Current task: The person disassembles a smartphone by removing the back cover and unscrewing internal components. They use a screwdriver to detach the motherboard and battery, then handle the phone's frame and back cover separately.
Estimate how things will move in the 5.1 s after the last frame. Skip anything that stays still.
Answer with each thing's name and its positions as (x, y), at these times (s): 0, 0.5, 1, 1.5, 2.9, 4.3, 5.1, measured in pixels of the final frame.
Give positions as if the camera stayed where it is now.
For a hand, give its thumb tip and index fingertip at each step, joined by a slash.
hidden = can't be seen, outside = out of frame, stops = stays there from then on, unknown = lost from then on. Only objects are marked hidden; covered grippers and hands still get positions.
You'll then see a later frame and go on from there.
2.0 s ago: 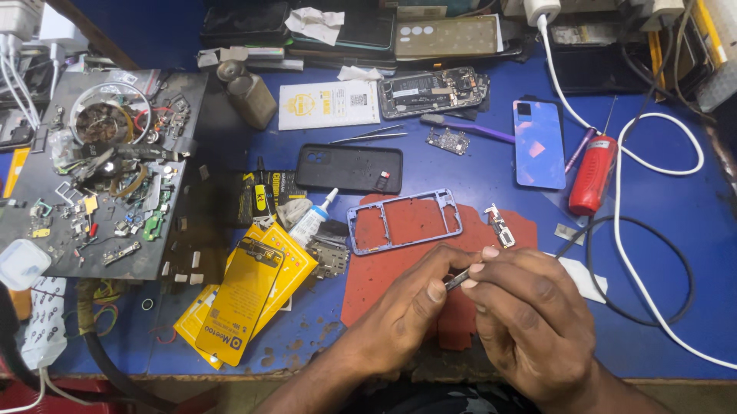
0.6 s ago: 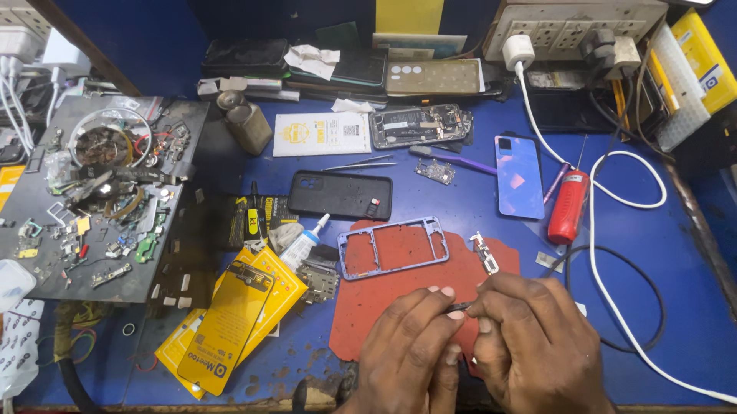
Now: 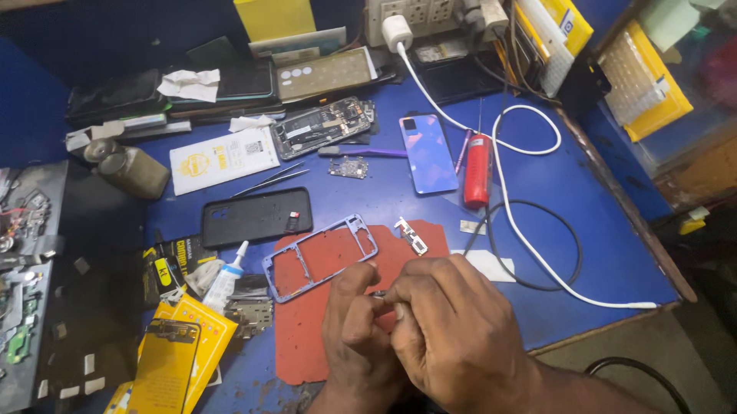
smartphone chassis: (379, 297) (387, 290) (359, 307) (374, 312) (377, 308) (394, 319) (409, 303)
glossy blue-black phone-shaped sheet: (428, 154) (428, 154) (428, 154) (422, 145) (449, 148) (464, 336) (462, 309)
left hand: (411, 292)/(373, 297) (423, 296)/(362, 277) (409, 315)/(326, 301) (418, 322)/(334, 305) (421, 317)/(344, 295) (423, 319)/(373, 323) (422, 329)/(401, 285)
right hand: (403, 297)/(398, 291) (524, 178)/(517, 167) (454, 171)/(453, 156) (441, 172)/(437, 127) (471, 156)/(456, 128) (434, 341)/(427, 313) (457, 311)/(447, 280)

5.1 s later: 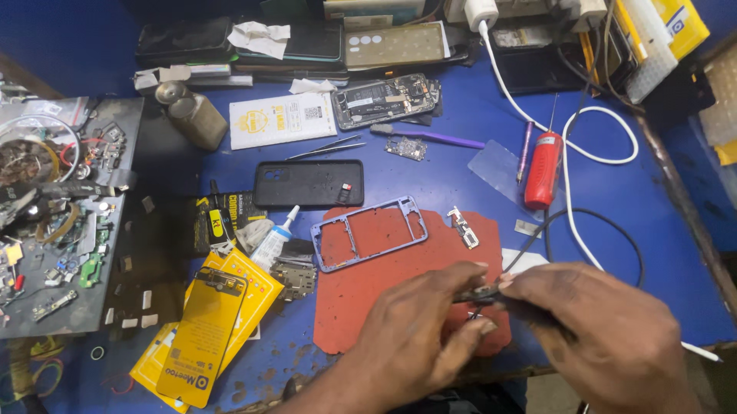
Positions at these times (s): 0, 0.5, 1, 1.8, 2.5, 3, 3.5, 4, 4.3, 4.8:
smartphone chassis: (474, 297) (496, 301) (487, 298) (366, 357) (414, 381) (430, 380) (436, 378) (443, 373) (448, 380) (450, 380)
yellow-backed phone display panel: hidden hidden hidden (363, 365) (415, 389) (430, 390) (436, 388) (444, 384) (448, 388) (450, 387)
glossy blue-black phone-shaped sheet: (530, 313) (548, 326) (518, 360) (482, 403) (462, 405) (480, 402) (479, 385) (501, 394) (511, 399) (509, 401)
left hand: (482, 325)/(472, 278) (491, 328)/(473, 311) (469, 319)/(471, 270) (300, 326)/(333, 319) (394, 367)/(424, 364) (404, 348)/(445, 312) (395, 357)/(463, 321) (392, 365)/(467, 337) (399, 371)/(471, 340) (402, 374)/(472, 342)
right hand: (522, 314)/(521, 281) (559, 315)/(531, 291) (546, 304)/(539, 281) (455, 365)/(450, 354) (439, 376)/(446, 363) (470, 383)/(463, 360) (493, 384)/(476, 361) (511, 387)/(493, 365) (510, 391)/(497, 372) (504, 388)/(490, 371)

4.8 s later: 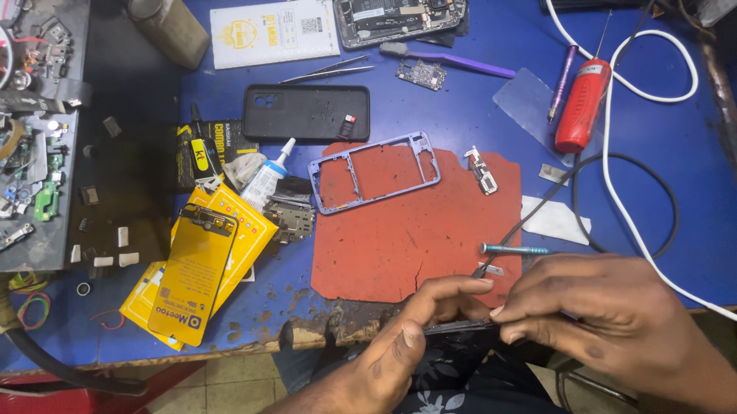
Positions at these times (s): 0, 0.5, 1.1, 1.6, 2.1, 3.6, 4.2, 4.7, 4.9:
smartphone chassis: (458, 328) (461, 335) (454, 335) hidden hidden (450, 292) (512, 254) (416, 269) (402, 275)
yellow-backed phone display panel: (458, 335) (461, 344) hidden hidden hidden hidden (547, 246) (510, 264) (513, 281)
glossy blue-black phone-shaped sheet: (521, 351) (516, 351) (491, 354) (485, 368) (483, 359) (540, 294) (623, 102) stops
left hand: (408, 321)/(483, 289) (418, 328)/(493, 290) (421, 335)/(480, 265) (434, 354)/(483, 265) (435, 324)/(492, 294) (421, 305)/(467, 268) (521, 334)/(538, 238) (445, 353)/(389, 233) (430, 370)/(365, 252)
right hand: (516, 337)/(503, 320) (521, 331)/(506, 322) (484, 336)/(469, 323) (483, 335)/(460, 331) (488, 333)/(459, 311) (498, 333)/(485, 321) (464, 321)/(462, 225) (452, 287)/(495, 203) (447, 299)/(501, 224)

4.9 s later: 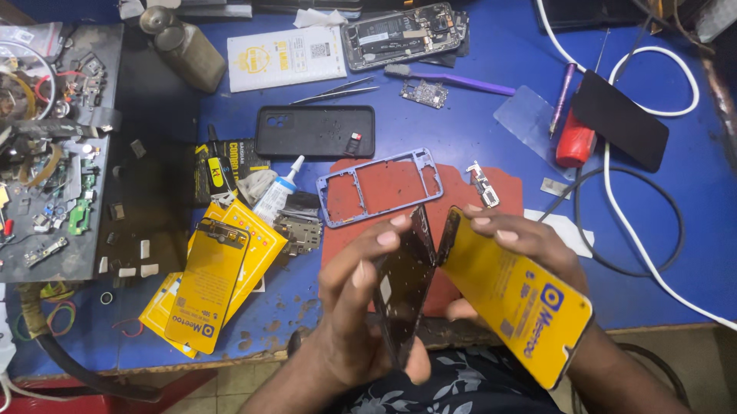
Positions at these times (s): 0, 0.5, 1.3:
smartphone chassis: (404, 287) (433, 299) (424, 295)
yellow-backed phone display panel: (514, 294) (498, 320) (495, 308)
left hand: (432, 381)/(368, 266) (465, 389)/(455, 406) (477, 379)/(439, 346)
right hand: (451, 312)/(500, 239) (462, 298)/(510, 291) (459, 300)/(496, 260)

